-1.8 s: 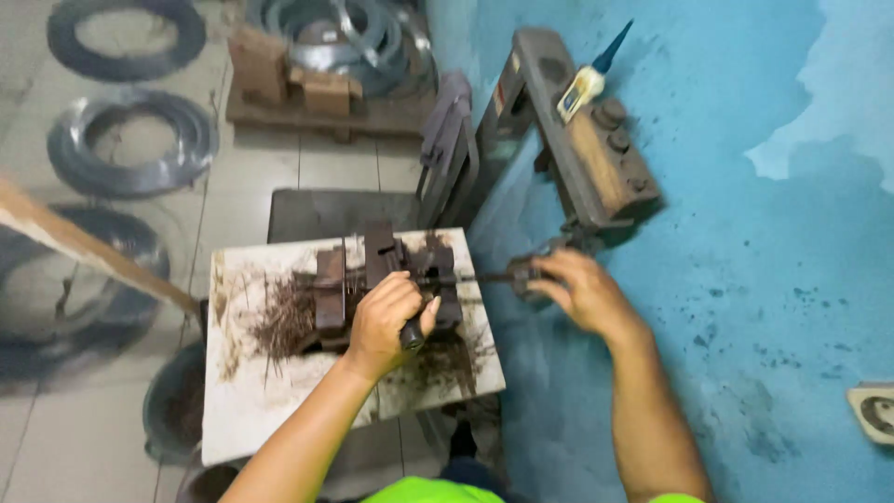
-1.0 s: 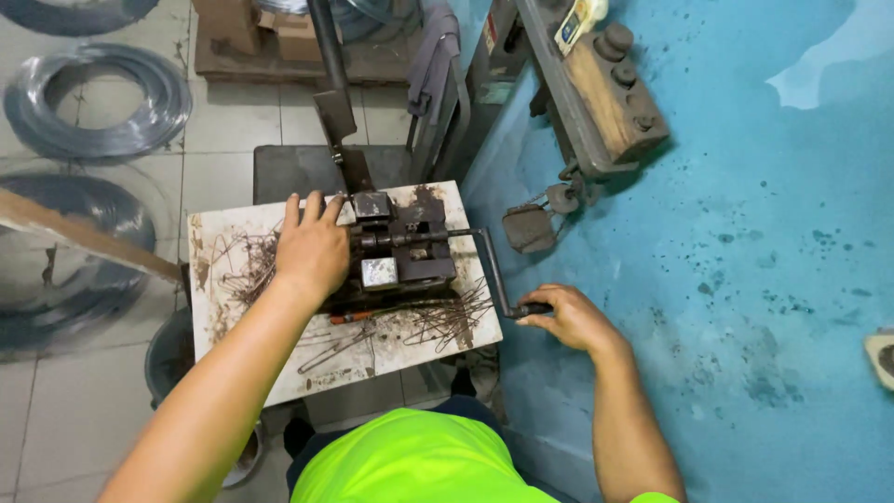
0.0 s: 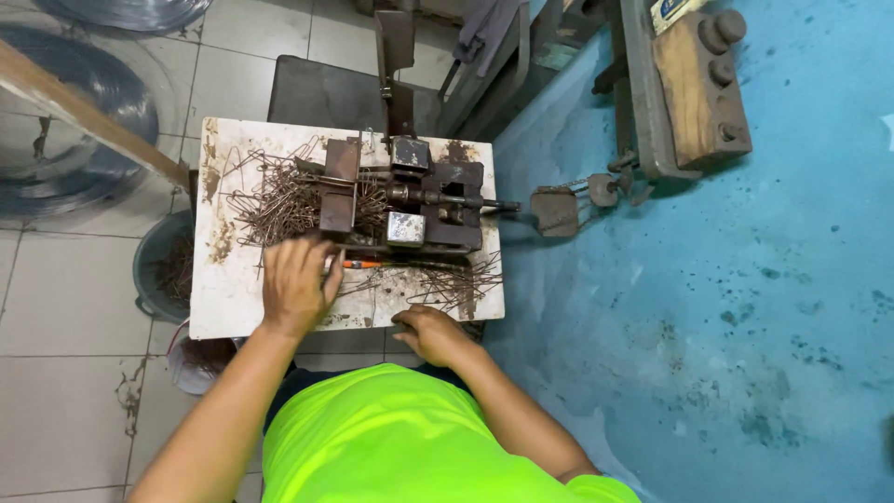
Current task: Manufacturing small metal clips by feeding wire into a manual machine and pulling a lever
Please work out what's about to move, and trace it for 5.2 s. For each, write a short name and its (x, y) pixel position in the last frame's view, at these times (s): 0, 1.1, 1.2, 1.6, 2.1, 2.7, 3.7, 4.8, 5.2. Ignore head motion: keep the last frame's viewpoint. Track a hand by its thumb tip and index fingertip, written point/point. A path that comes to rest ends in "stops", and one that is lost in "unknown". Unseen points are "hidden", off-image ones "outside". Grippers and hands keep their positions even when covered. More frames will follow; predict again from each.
black machine lever with clamp plate: (395, 35) (395, 35) (395, 35) (395, 35) (395, 35) (395, 35) (395, 35) (423, 186) (417, 219)
metal crank handle: (508, 212) (508, 212) (508, 212) (508, 212) (508, 212) (544, 232) (509, 213) (579, 167) (495, 215)
thin bent wire piece: (358, 288) (390, 245) (393, 229) (380, 190) (376, 188) (374, 185) (371, 185) hidden hidden
left hand: (343, 261)/(330, 249) (349, 240)/(343, 231) (350, 221)/(343, 213) (336, 200)/(332, 179) (368, 225)/(364, 186) (355, 207)/(359, 189) (352, 222)/(363, 175) (474, 203)/(453, 203) (451, 300)/(441, 291)
right hand: (399, 338)/(395, 323) (434, 261)/(430, 250) (438, 243)/(436, 235) (426, 194)/(428, 191) (411, 193)/(412, 196) (482, 230)/(487, 212) (486, 237)/(493, 198) (569, 166)/(576, 141) (485, 247)/(488, 241)

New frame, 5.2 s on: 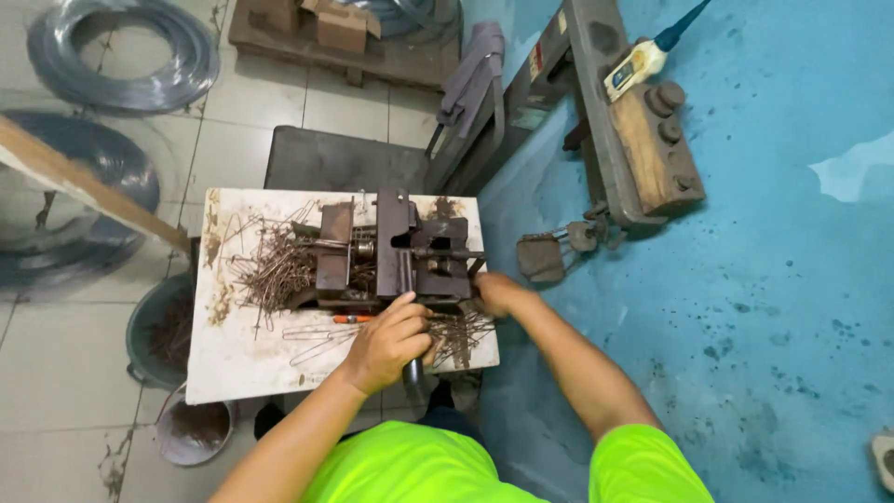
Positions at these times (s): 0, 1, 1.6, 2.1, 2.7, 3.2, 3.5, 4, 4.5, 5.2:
black machine lever with clamp plate: (405, 279) (406, 284) (407, 283) (407, 283) (402, 276) (389, 148) (383, 134) (377, 116) stops
metal crank handle: (476, 272) (487, 212) (486, 210) (480, 286) (523, 295) (586, 374) (570, 363) (529, 316) (537, 326) (513, 342)
left hand: (440, 356)/(430, 347) (442, 348)/(425, 353) (440, 343)/(427, 349) (442, 344)/(424, 348) (443, 340)/(426, 342) (430, 108)/(390, 102) (387, 132)/(376, 74) (354, 255)/(354, 252) (365, 259)/(359, 271) (357, 252)/(364, 249)
right hand: (473, 301)/(476, 294) (514, 186)/(515, 169) (511, 183)/(511, 168) (523, 341)/(518, 327) (537, 285)/(534, 260) (538, 363)/(533, 340) (526, 368)/(524, 349) (516, 359)/(512, 343) (530, 363)/(523, 342) (516, 363)/(513, 344)

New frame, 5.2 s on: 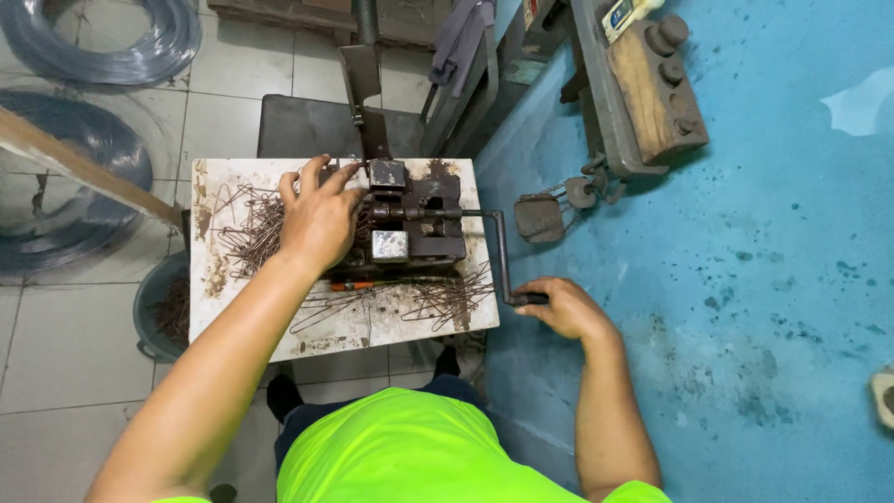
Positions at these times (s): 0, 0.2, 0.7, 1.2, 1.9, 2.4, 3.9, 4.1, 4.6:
metal crank handle: (503, 257) (480, 216) (480, 216) (480, 216) (480, 216) (480, 216) (504, 213) (500, 249) (473, 173)
thin bent wire piece: hidden hidden (324, 307) (326, 306) (353, 295) (377, 252) (355, 202) stops
left hand: (352, 204)/(359, 202) (300, 233)/(294, 222) (293, 323)/(293, 315) (300, 332)/(297, 320) (300, 320)/(302, 312) (340, 256)/(334, 239) (332, 223)/(342, 214) (333, 221)/(342, 210) (344, 244)/(349, 194)
right hand: (518, 313)/(515, 295) (491, 310)/(493, 290) (358, 244)/(361, 226) (368, 217)/(372, 215) (411, 299)/(404, 276) (431, 265)/(430, 259) (482, 242)/(490, 217) (480, 257)/(486, 252) (470, 227)/(473, 169)

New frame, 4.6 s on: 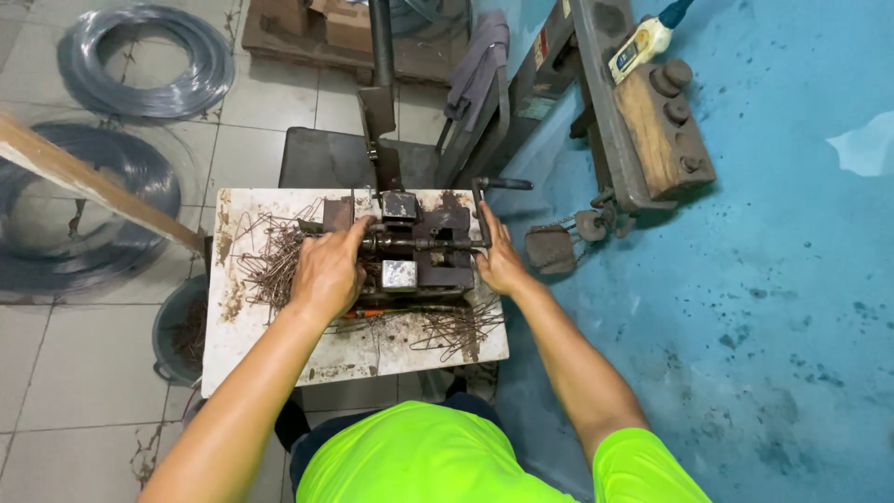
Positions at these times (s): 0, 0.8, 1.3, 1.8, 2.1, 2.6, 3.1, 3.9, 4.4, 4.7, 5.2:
black machine lever with clamp plate: (380, 98) (380, 98) (406, 195) (408, 266) (411, 269) (410, 269) (411, 269) (412, 271) (412, 268) (411, 276) (409, 233)
metal crank handle: (481, 212) (486, 281) (504, 292) (485, 209) (481, 279) (480, 213) (497, 218) (493, 200) (497, 275) (507, 231) (530, 291)
left hand: (357, 274)/(364, 226) (390, 76)/(348, 32) (448, 160)/(422, 169) (446, 324)/(432, 330) (445, 328)/(433, 334) (445, 328)/(431, 334) (446, 326)/(431, 335) (445, 326)/(432, 335) (443, 323)/(428, 333) (444, 325)/(428, 333) (450, 194)/(417, 219)
right hand: (480, 259)/(484, 203) (471, 321)/(466, 292) (511, 347)/(499, 325) (489, 185)/(488, 174) (492, 332)/(488, 317) (485, 197)/(489, 189) (550, 229)/(549, 213) (510, 171)/(514, 158) (532, 330)/(530, 311) (545, 234)/(540, 213) (555, 332)/(554, 313)

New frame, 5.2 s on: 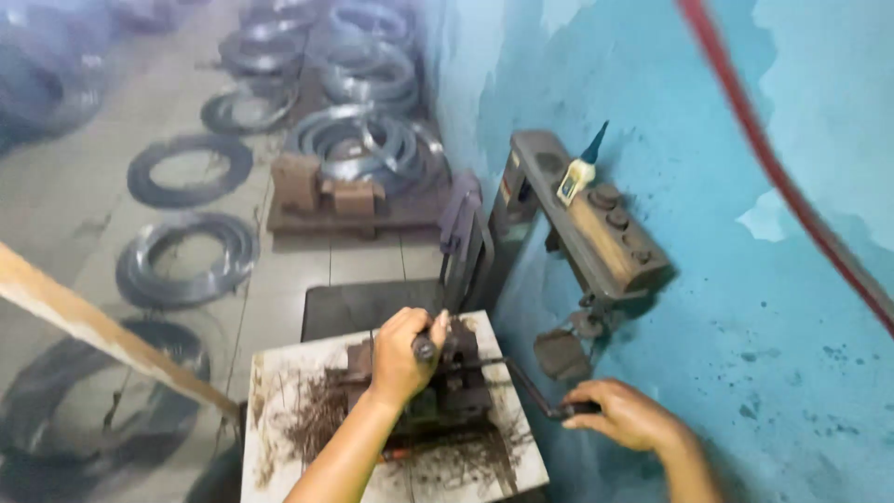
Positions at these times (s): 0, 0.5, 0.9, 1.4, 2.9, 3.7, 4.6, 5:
black machine lever with clamp plate: (419, 356) (388, 259) stops
thin bent wire piece: hidden hidden hidden hidden (361, 473) (377, 480) (394, 428) (399, 370)
left hand: (443, 316)/(421, 341) (392, 260)/(376, 226) (377, 366)/(377, 363) (396, 367)/(391, 376) (341, 493)/(337, 485) (364, 490)/(363, 483) (361, 430)/(359, 426) (355, 393)/(353, 384)
right hand: (566, 425)/(563, 406) (561, 438)/(562, 420) (551, 447)/(549, 430) (546, 447)/(543, 432) (477, 488)/(476, 465) (487, 501)/(484, 482) (435, 428)/(433, 424) (439, 364)/(438, 357)

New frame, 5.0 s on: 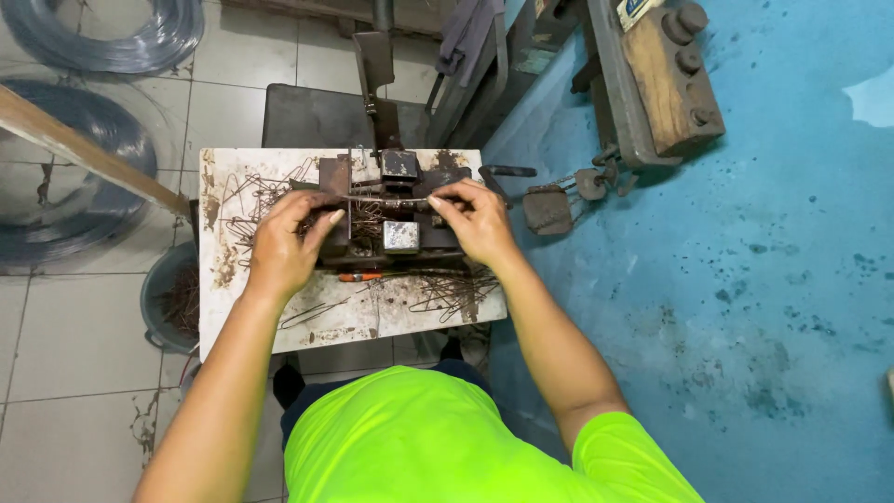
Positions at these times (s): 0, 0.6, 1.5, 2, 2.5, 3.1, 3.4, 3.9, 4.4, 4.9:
black machine lever with clamp plate: (376, 50) (376, 50) (376, 50) (376, 50) (376, 50) (376, 50) (384, 56) (408, 216) (412, 231) (414, 230)
metal crank handle: (496, 184) (496, 184) (495, 190) (493, 239) (490, 207) (496, 233) (508, 244) (541, 156) (484, 236) (478, 172)
thin bent wire piece: (387, 201) (371, 198) (365, 200) (365, 200) (374, 199) hidden hidden hidden hidden hidden
left hand: (334, 219)/(331, 208) (365, 243)/(357, 201) (348, 220)/(356, 216) (359, 231)/(354, 211) (356, 238)/(361, 188) (395, 51)/(364, 4) outside (460, 273)/(438, 272) (454, 291)/(440, 297) (453, 290)/(439, 296)
right hand: (435, 202)/(434, 195) (405, 197)/(401, 193) (509, 224)/(535, 199) (494, 232)/(503, 236) (478, 226)/(474, 190) (465, 274)/(475, 235) (479, 304)/(485, 263) (549, 160)/(563, 135) (490, 291)/(487, 282) (481, 168)/(490, 161)

